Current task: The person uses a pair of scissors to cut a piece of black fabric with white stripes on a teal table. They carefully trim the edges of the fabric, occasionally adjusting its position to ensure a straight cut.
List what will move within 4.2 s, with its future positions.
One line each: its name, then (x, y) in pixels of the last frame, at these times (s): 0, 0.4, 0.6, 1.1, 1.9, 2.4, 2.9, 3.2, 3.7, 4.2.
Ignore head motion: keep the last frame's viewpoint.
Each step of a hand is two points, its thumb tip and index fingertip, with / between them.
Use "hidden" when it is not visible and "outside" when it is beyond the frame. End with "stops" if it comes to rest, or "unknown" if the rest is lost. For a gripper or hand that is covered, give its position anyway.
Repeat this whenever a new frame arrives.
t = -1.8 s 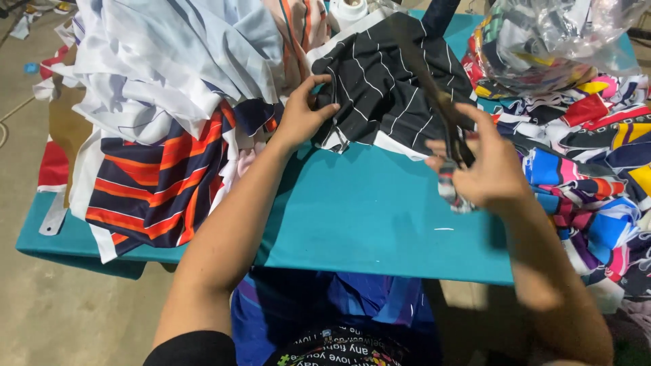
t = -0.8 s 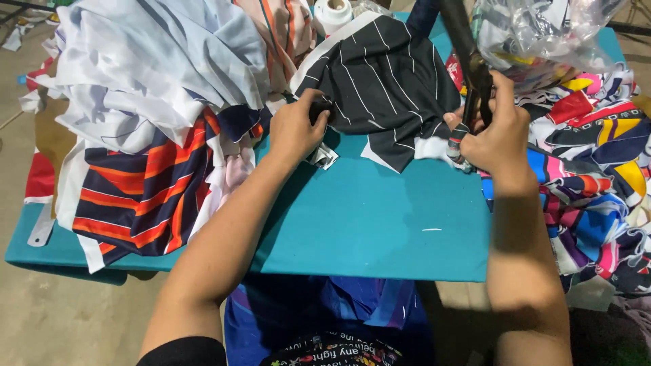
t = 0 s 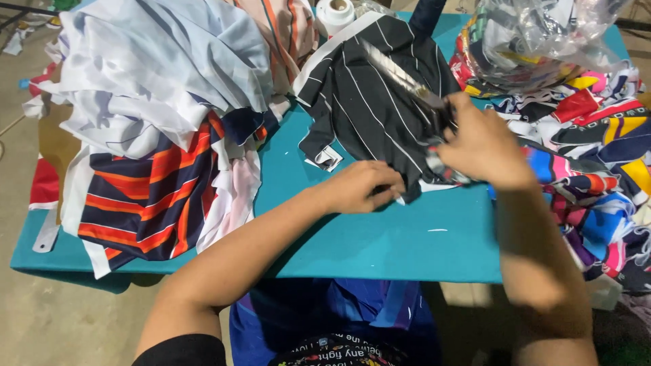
large scissors with cloth-wrapped handle: (425, 98) (396, 86) (428, 72) (433, 73) (422, 79) (428, 88) (449, 90) (433, 91) (424, 88) (419, 85)
black fabric with white stripes: (376, 102) (374, 102) (378, 102) (385, 103) (378, 108) (386, 135) (395, 154) (389, 138) (386, 127) (388, 127)
black fabric strip with white ends: hidden hidden hidden hidden hidden (357, 235) (357, 235) (361, 214) (352, 192) (340, 182)
left hand: (396, 193)/(406, 190) (363, 165)/(375, 165) (333, 136)/(341, 132) (330, 128)/(343, 120) (343, 200)/(342, 185) (388, 82)/(375, 74) (431, 84)/(439, 75) (371, 96)/(359, 84) (348, 68)/(325, 56) (354, 90)/(347, 62)
right hand: (444, 143)/(445, 107) (389, 131)/(404, 97) (413, 116)/(438, 85) (414, 112)/(444, 78) (404, 119)/(428, 88) (408, 125)/(424, 93) (415, 124)/(454, 90) (404, 127)/(440, 94) (400, 128)/(433, 94) (396, 126)/(422, 93)

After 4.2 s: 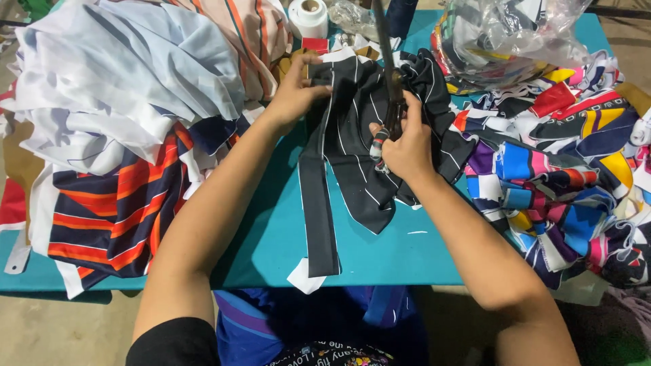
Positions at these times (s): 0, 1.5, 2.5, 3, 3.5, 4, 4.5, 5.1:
large scissors with cloth-wrapped handle: (394, 83) (388, 86) (366, 96) (369, 104) (365, 144) (361, 169) (336, 153) (326, 156)
black fabric with white stripes: (366, 127) (365, 119) (354, 107) (358, 109) (378, 108) stops
black fabric strip with white ends: (314, 188) (312, 178) (309, 179) (315, 181) (308, 179) (305, 167) stops
left hand: (329, 91)/(321, 63) (348, 32)/(344, 10) (309, 101)/(325, 90) (311, 107)/(329, 92) (311, 100)/(314, 78) (308, 97)/(306, 68) (308, 107)/(308, 68) (314, 119)/(305, 61)
right hand: (373, 127)/(397, 92) (377, 131)/(396, 92) (352, 144)/(372, 102) (375, 144)/(368, 112) (417, 170)/(361, 166) (417, 193)/(360, 201) (370, 181)/(332, 178) (339, 199)/(327, 184)

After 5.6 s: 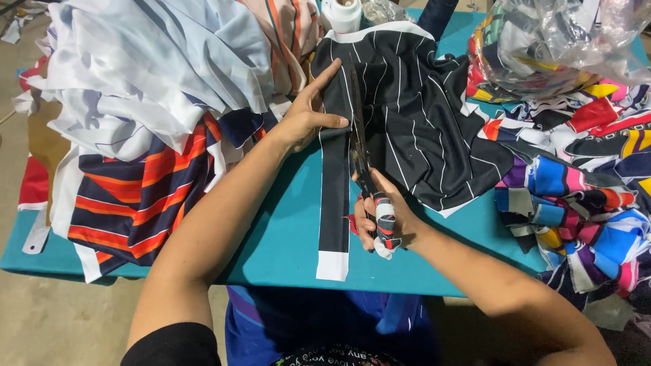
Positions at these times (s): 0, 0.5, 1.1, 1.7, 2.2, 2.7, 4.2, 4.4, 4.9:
left hand: (346, 124)/(342, 61) (344, 108)/(342, 60) (345, 110)/(341, 57) (351, 121)/(345, 57) (352, 120)/(344, 58) (350, 122)/(344, 58) (348, 117)/(346, 57) (346, 117)/(345, 56) (347, 109)/(344, 56)
right hand: (357, 206)/(350, 182) (361, 225)/(350, 182) (371, 215)/(350, 181) (356, 207)/(348, 179) (357, 207)/(348, 178) (360, 218)/(349, 176) (378, 222)/(352, 177) (368, 224)/(350, 177) (360, 215)/(350, 174)

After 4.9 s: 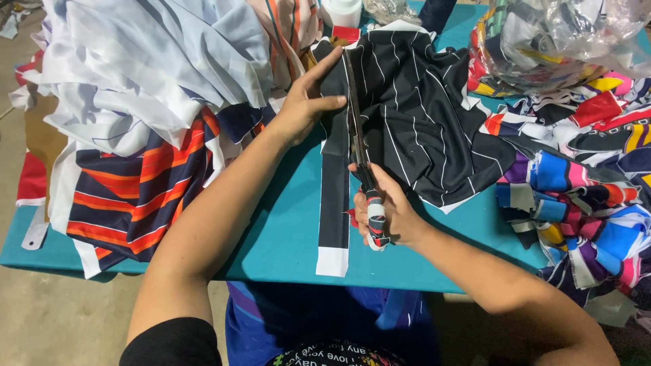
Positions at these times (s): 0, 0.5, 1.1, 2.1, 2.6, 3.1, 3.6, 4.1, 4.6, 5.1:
left hand: (345, 102)/(342, 47) (339, 101)/(340, 44) (343, 103)/(342, 46) (343, 109)/(338, 46) (345, 111)/(340, 46) (342, 94)/(337, 45) (334, 102)/(337, 47) (341, 108)/(337, 44) (338, 82)/(333, 43) (341, 101)/(335, 42)
right hand: (359, 209)/(349, 168) (365, 211)/(348, 171) (361, 201)/(349, 171) (365, 209)/(348, 169) (361, 205)/(348, 170) (362, 204)/(348, 165) (357, 196)/(347, 168) (364, 203)/(350, 165) (357, 200)/(348, 167) (359, 195)/(349, 167)

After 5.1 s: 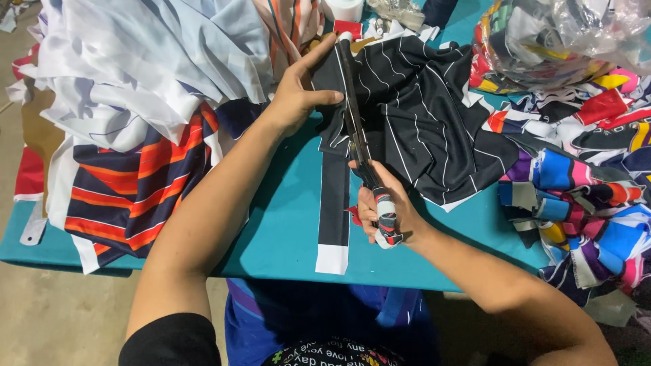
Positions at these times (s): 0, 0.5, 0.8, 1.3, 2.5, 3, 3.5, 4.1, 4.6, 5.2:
left hand: (342, 98)/(337, 37) (344, 104)/(338, 38) (344, 106)/(337, 38) (344, 93)/(338, 38) (335, 68)/(342, 74) (330, 64)/(343, 68) (330, 63)/(343, 67) (333, 66)/(345, 70) (338, 70)/(348, 76) (336, 65)/(337, 79)

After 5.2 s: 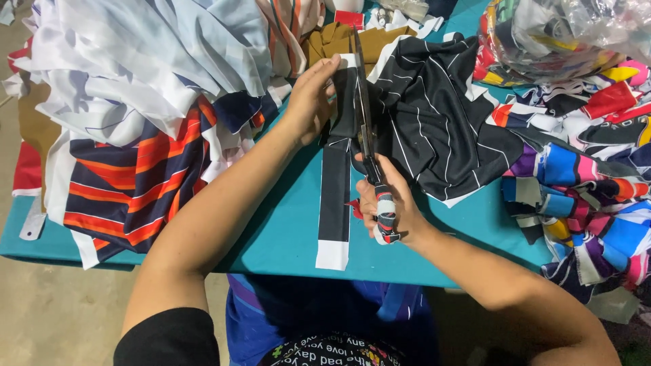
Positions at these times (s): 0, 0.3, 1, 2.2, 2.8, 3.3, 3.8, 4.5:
large scissors with cloth-wrapped handle: (366, 139) (366, 140) (364, 138) (382, 134) (406, 112) (389, 103) stops
black fabric with white stripes: (432, 114) (432, 114) (431, 114) (422, 85) stops
black fabric strip with white ends: (337, 161) (335, 161) (335, 162) (335, 169) (334, 172) (333, 173) (334, 172) (401, 151)
left hand: (338, 58)/(339, 72) (339, 63)/(341, 69) (339, 64)/(347, 68) (347, 76)/(341, 87) (361, 107)/(363, 101) (362, 109)/(361, 108) (358, 98)/(365, 88) (353, 103)/(364, 76)
right hand: (361, 185)/(355, 159) (359, 185)/(356, 161) (354, 187)/(351, 162) (363, 164)/(378, 120) (411, 161)/(412, 140) (418, 130)/(414, 86) (356, 141)/(349, 137) (405, 103)/(387, 126)

